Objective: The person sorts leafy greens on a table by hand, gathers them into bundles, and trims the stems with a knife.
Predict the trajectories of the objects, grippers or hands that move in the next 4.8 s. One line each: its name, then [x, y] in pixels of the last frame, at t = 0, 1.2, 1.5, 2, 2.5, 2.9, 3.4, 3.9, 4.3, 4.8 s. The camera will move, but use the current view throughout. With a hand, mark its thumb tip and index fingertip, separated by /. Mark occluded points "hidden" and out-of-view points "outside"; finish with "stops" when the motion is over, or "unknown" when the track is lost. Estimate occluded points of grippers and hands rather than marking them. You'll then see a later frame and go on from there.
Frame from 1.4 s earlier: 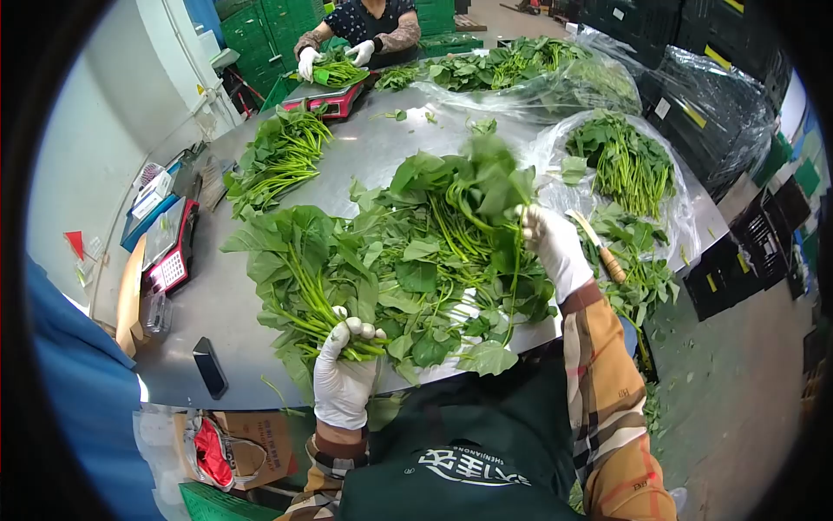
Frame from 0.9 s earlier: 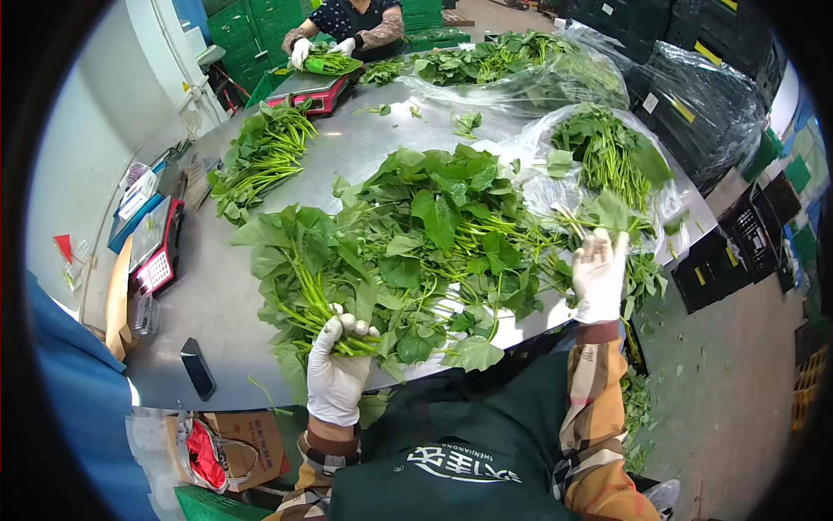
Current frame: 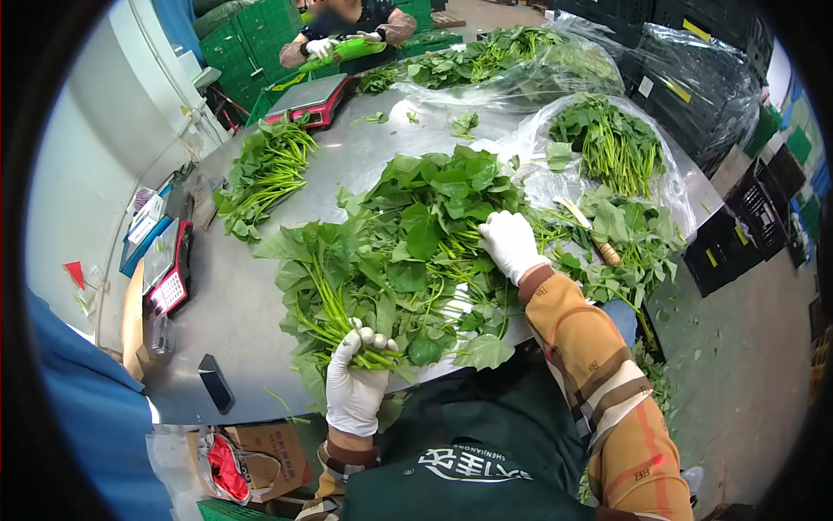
bunch of leafy greens: [328, 300] [354, 285] [359, 283] [361, 275] [367, 277] [361, 299] [327, 311] [359, 302] [352, 295] [356, 292]
leafy green stem: hidden [550, 174] [591, 218] [633, 151] [469, 202] [445, 238] [464, 245] [396, 269] hidden hidden
left hand: [353, 337]/[355, 324] [365, 323]/[373, 313] [375, 317]/[380, 312] [375, 309]/[381, 303] [418, 311]/[415, 296] [418, 316]/[415, 300] [394, 317]/[384, 305] [419, 323]/[405, 311] [424, 325]/[410, 312] [408, 326]/[401, 308]
right hand: [488, 235]/[488, 236] [601, 211]/[595, 221] [636, 217]/[637, 222] [669, 199]/[658, 197] [508, 250]/[505, 240] [477, 285]/[472, 278] [488, 290]/[486, 282] [437, 330]/[436, 317] [424, 306]/[425, 294] [406, 314]/[411, 305]

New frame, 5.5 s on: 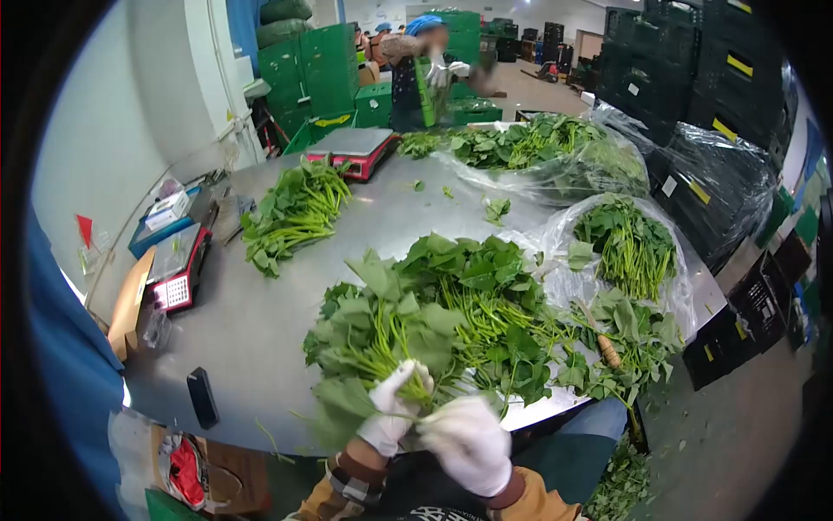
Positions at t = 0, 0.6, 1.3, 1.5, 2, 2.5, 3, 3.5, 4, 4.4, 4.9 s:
bunch of leafy greens: [380, 341] [364, 340] [400, 358] [394, 360] [389, 363] [352, 362] [304, 362] [299, 368] [310, 366] [292, 355] [292, 370]
left hand: [406, 366]/[415, 365] [420, 374]/[421, 361] [463, 391]/[466, 383] [464, 396]/[463, 386] [456, 393]/[462, 388] [408, 382]/[416, 373] [320, 373]/[329, 362] [329, 380]/[334, 368] [346, 381]/[348, 370] [347, 378]/[346, 364] [332, 382]/[334, 373]
right hand: [439, 424]/[447, 414] [434, 405]/[438, 378] [471, 402]/[474, 401] [470, 403]/[475, 400] [471, 411]/[473, 409] [460, 420]/[463, 421] [467, 350]/[471, 345] [466, 339]/[474, 336] [481, 330]/[475, 327] [429, 388]/[428, 380] [479, 309]/[472, 307]

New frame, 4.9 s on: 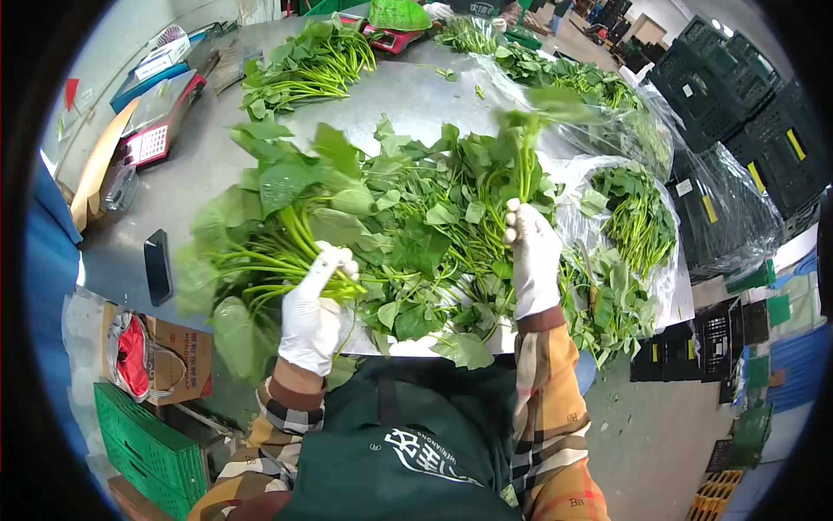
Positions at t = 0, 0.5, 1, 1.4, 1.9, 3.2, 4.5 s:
bunch of leafy greens: [280, 234] [280, 219] [313, 236] [339, 243] [382, 240] [302, 202] [350, 234]
left hand: [330, 257]/[333, 246] [333, 256]/[339, 249] [359, 271]/[367, 261] [374, 275]/[382, 258] [368, 292]/[395, 269] [310, 256]/[331, 228] [411, 281]/[406, 262]
right hand: [515, 214]/[506, 209] [499, 231]/[508, 218] [504, 212]/[497, 210] [403, 291]/[393, 274] [455, 255]/[458, 246] [539, 223]/[541, 214] [441, 292]/[441, 272]

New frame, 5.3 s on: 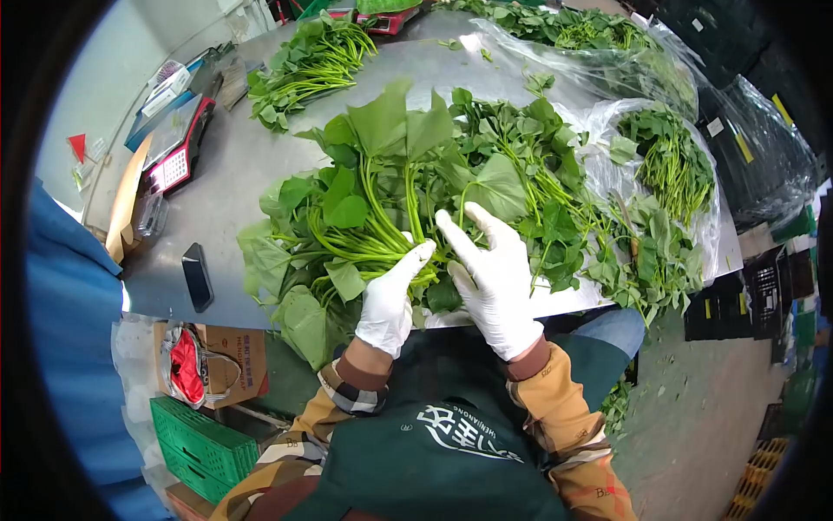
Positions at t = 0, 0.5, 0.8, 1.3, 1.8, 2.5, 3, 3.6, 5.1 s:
bunch of leafy greens: [358, 219] [351, 219] [366, 217] [381, 215] [397, 198] [378, 195] [303, 203] [283, 198] [373, 191]
left hand: [424, 251]/[415, 234] [409, 242]/[396, 231] [432, 256]/[419, 241] [416, 250]/[410, 236] [401, 246]/[423, 221] [392, 244]/[398, 223] [374, 225]/[377, 210] [343, 227]/[346, 210] [418, 244]/[425, 233]
right hand: [459, 265]/[455, 217] [453, 342]/[450, 328] [458, 257]/[459, 215] [460, 271]/[465, 244] [448, 278]/[439, 245] [541, 215]/[533, 215] [474, 274]/[475, 266] [551, 187]/[543, 189] [457, 273]/[454, 259]

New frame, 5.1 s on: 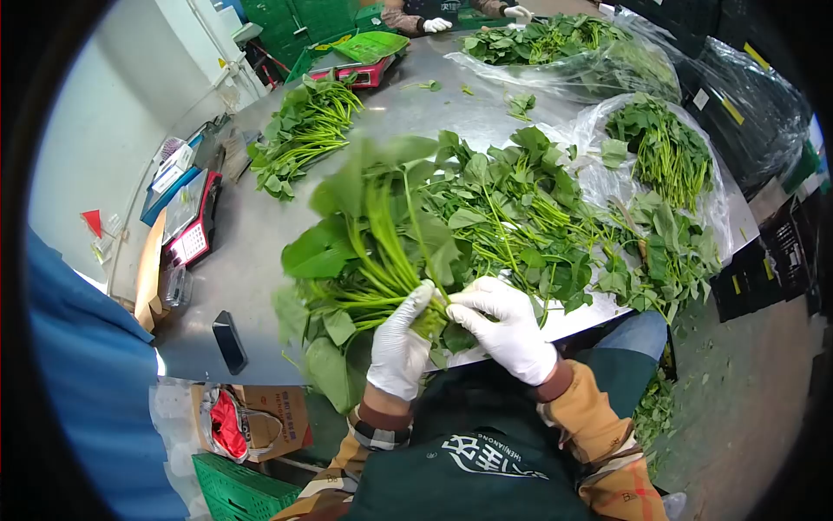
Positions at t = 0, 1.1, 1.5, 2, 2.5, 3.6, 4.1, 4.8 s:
bunch of leafy greens: [371, 254] [304, 275] [307, 276] [321, 267] [333, 269] [362, 249] [398, 245] [401, 227]
left hand: [420, 295]/[426, 283] [324, 287]/[329, 280] [326, 289]/[331, 280] [340, 287]/[345, 279] [348, 291]/[352, 284] [396, 291]/[398, 280] [430, 298]/[436, 279] [402, 293]/[404, 267]
right hand: [458, 316]/[453, 304] [471, 274]/[475, 268] [570, 209]/[569, 206] [599, 210]/[599, 199] [591, 212]/[590, 200] [636, 228]/[628, 222] [514, 272]/[509, 273] [627, 141]/[622, 135]

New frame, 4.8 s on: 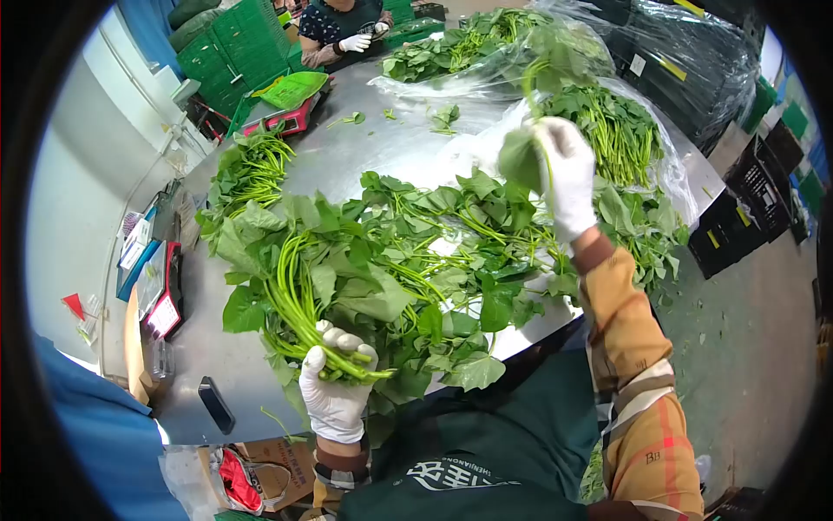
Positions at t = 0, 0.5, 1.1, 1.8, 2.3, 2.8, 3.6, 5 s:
bunch of leafy greens: [306, 293] [245, 301] [263, 300] [266, 325] [265, 328] [275, 329] [334, 301] [349, 258]
knife with wooden handle: [583, 229] [583, 229] [583, 229] [583, 229] [583, 229] [583, 229] [584, 222] [563, 251]
left hand: [318, 354]/[318, 328] [279, 341]/[276, 320] [287, 337]/[285, 313] [300, 339]/[304, 321] [328, 343]/[335, 328] [321, 345]/[333, 328] [354, 313]/[357, 302] [356, 269]/[365, 256]
right hand: [533, 140]/[529, 135] [465, 326]/[468, 319] [380, 345]/[369, 337] [385, 347]/[367, 326] [379, 354]/[387, 353] [386, 357]/[388, 354] [599, 243]/[610, 232] [554, 281]/[565, 264]

